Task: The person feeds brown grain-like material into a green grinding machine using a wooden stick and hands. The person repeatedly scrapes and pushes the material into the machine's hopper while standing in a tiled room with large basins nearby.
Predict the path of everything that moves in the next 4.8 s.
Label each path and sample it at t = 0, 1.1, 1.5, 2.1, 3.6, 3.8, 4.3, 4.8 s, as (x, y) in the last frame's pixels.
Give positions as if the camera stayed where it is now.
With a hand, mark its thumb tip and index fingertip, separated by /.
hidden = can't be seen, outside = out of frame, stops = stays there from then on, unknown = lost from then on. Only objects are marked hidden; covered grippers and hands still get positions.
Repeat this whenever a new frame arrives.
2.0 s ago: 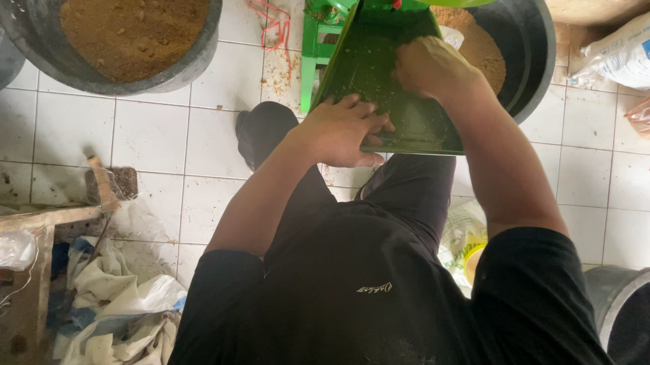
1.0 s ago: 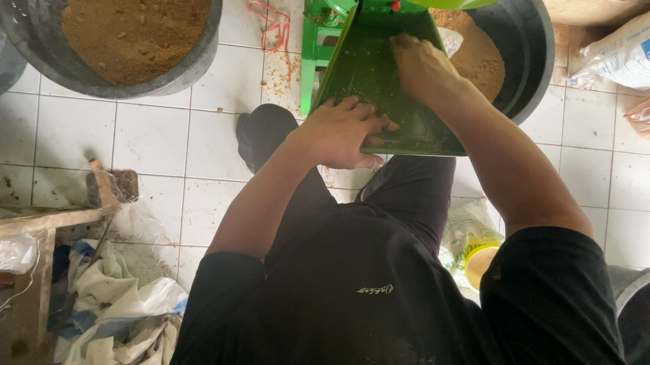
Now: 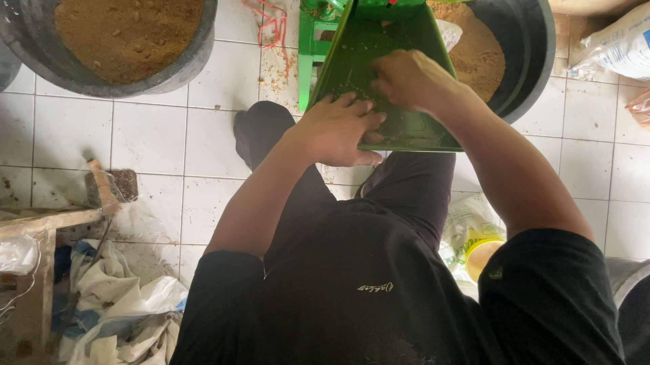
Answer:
left hand: (377, 164)/(382, 115) (374, 163)/(377, 117) (376, 164)/(377, 118) (375, 166)/(378, 120) (327, 160)/(337, 116) (330, 156)/(341, 115) (354, 145)/(361, 103) (346, 154)/(350, 109)
right hand: (379, 88)/(380, 76) (393, 62)/(390, 29) (384, 60)/(381, 27) (367, 46)/(382, 41) (475, 209)/(466, 213) (476, 242)/(465, 244) (469, 231)/(444, 226) (455, 183)/(446, 184)

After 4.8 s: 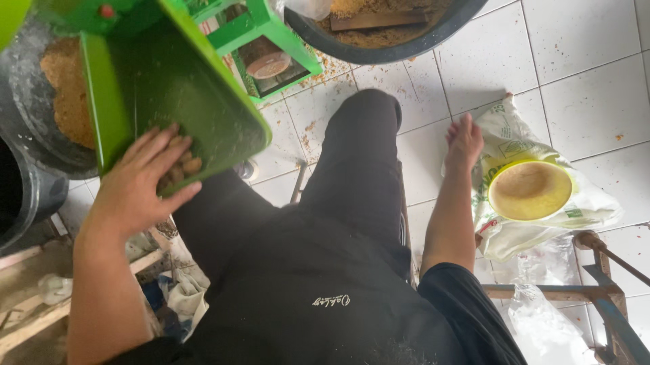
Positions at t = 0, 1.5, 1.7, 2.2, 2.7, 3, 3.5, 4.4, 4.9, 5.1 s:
flat wooden stick: (381, 19) (412, 27) (417, 36) (413, 32) (320, 19) hidden hidden (413, 20) (368, 62) (356, 61)
left hand: (198, 189)/(185, 140) (202, 224)/(200, 182) (207, 222)/(204, 170) (206, 225)/(200, 175) (192, 212)/(199, 184) (192, 220)/(201, 191) (195, 214)/(203, 185) (220, 220)/(221, 171) (227, 208)/(226, 157) (226, 211)/(225, 160)
right hand: (468, 110)/(462, 114) (445, 14)/outside (451, 19)/outside (473, 25)/(475, 22) (364, 1)/(360, 3) outside unknown

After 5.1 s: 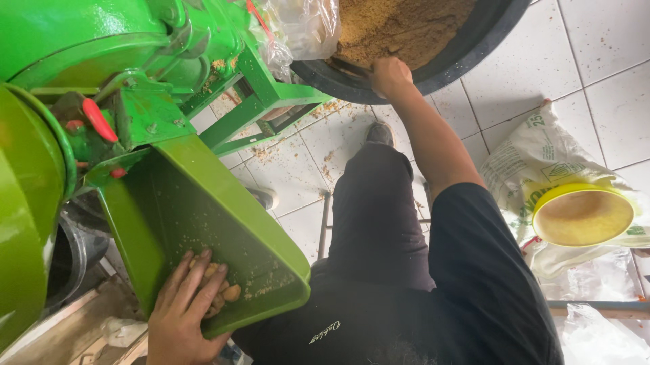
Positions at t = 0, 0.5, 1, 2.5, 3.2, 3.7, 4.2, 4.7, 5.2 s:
flat wooden stick: (351, 67) (453, 12) (343, 35) (426, 36) (368, 141) (174, 260) (121, 300) (101, 274) (160, 291)
small brown lump: hidden hidden hidden hidden (172, 218) (108, 183) hidden hidden hidden
small brown lump: hidden hidden hidden (204, 255) (204, 235) (169, 211) (29, 267) hidden hidden
left hand: (235, 316)/(223, 267) (237, 326)/(223, 273) (228, 312)/(225, 277) (228, 286)/(192, 238) (228, 273)/(204, 226) (225, 274)/(203, 227) (226, 273)/(202, 227) (227, 275)/(201, 226) (224, 277)/(202, 236)
right hand: (372, 76)/(375, 70) (450, 28)/(456, 15) (360, 51)/(357, 38) (457, 67)/(450, 49) (511, 275)/(502, 242) (243, 315)/(223, 298) (178, 342)/(159, 330) (165, 305)/(141, 297) (225, 347)/(210, 339)

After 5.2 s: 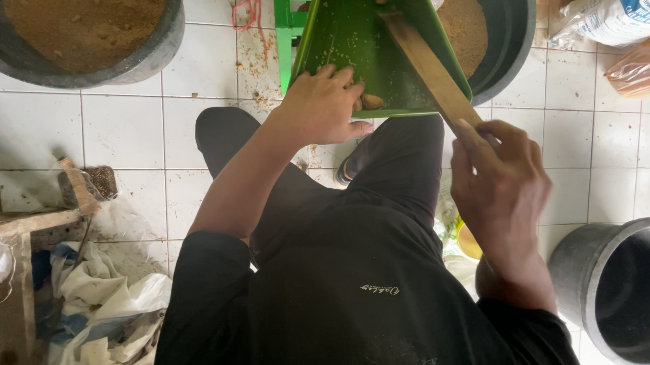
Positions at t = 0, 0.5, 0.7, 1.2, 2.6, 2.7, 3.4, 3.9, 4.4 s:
flat wooden stick: (433, 76) (418, 55) (422, 58) (406, 60) (392, 43) (399, 52) (415, 59) (408, 42) (448, 71)
small brown lump: (372, 101) (372, 92) (375, 80) (365, 30) hidden hidden hidden hidden hidden
right hand: (455, 137)/(459, 122) (437, 107)/(439, 97) (435, 105)/(437, 94) (427, 120)/(430, 107) (407, 96)/(406, 77) (421, 113)/(421, 99) (436, 124)/(437, 105) (416, 95)/(412, 70) (487, 145)/(487, 131)

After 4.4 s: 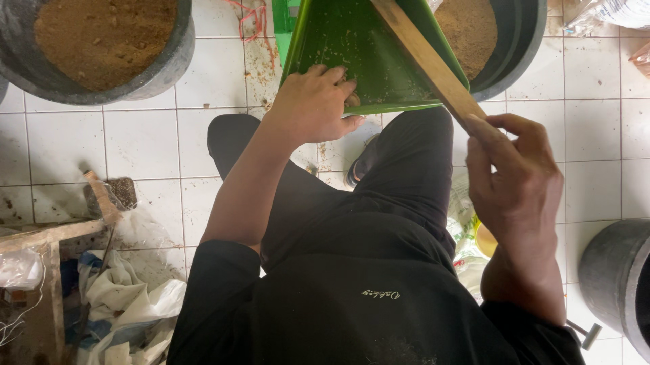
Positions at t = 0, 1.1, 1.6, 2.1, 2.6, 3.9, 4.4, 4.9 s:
flat wooden stick: (431, 64) hidden (517, 27) (413, 60) (382, 49) (379, 89) (367, 85) (373, 74)
left hand: (358, 122)/(347, 86) (347, 126)/(342, 103) (352, 126)/(341, 105) (347, 122)/(338, 111) (347, 124)/(337, 110) (353, 106)/(341, 89) stops
right hand: (474, 136)/(473, 122) (443, 73)/(444, 80) (582, 87)/(567, 83) (458, 127)/(457, 115) (408, 107)/(409, 87) (387, 144)/(415, 123) (372, 125)/(387, 105) (393, 114)/(388, 103)

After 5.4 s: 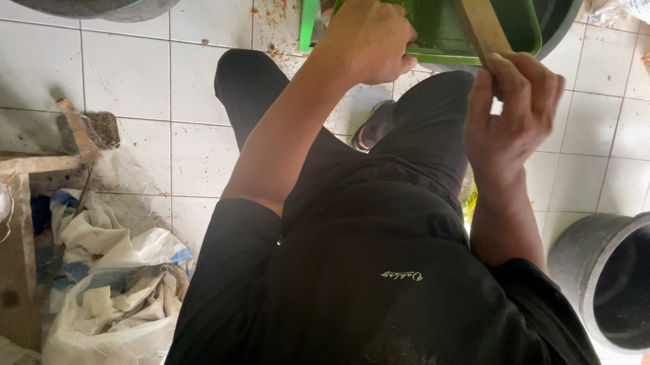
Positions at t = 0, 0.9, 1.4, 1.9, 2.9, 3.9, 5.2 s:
flat wooden stick: (485, 26) hidden hidden hidden (498, 3) (506, 32) (623, 52)
right hand: (489, 68)/(494, 59) (539, 69)/(532, 65) unknown

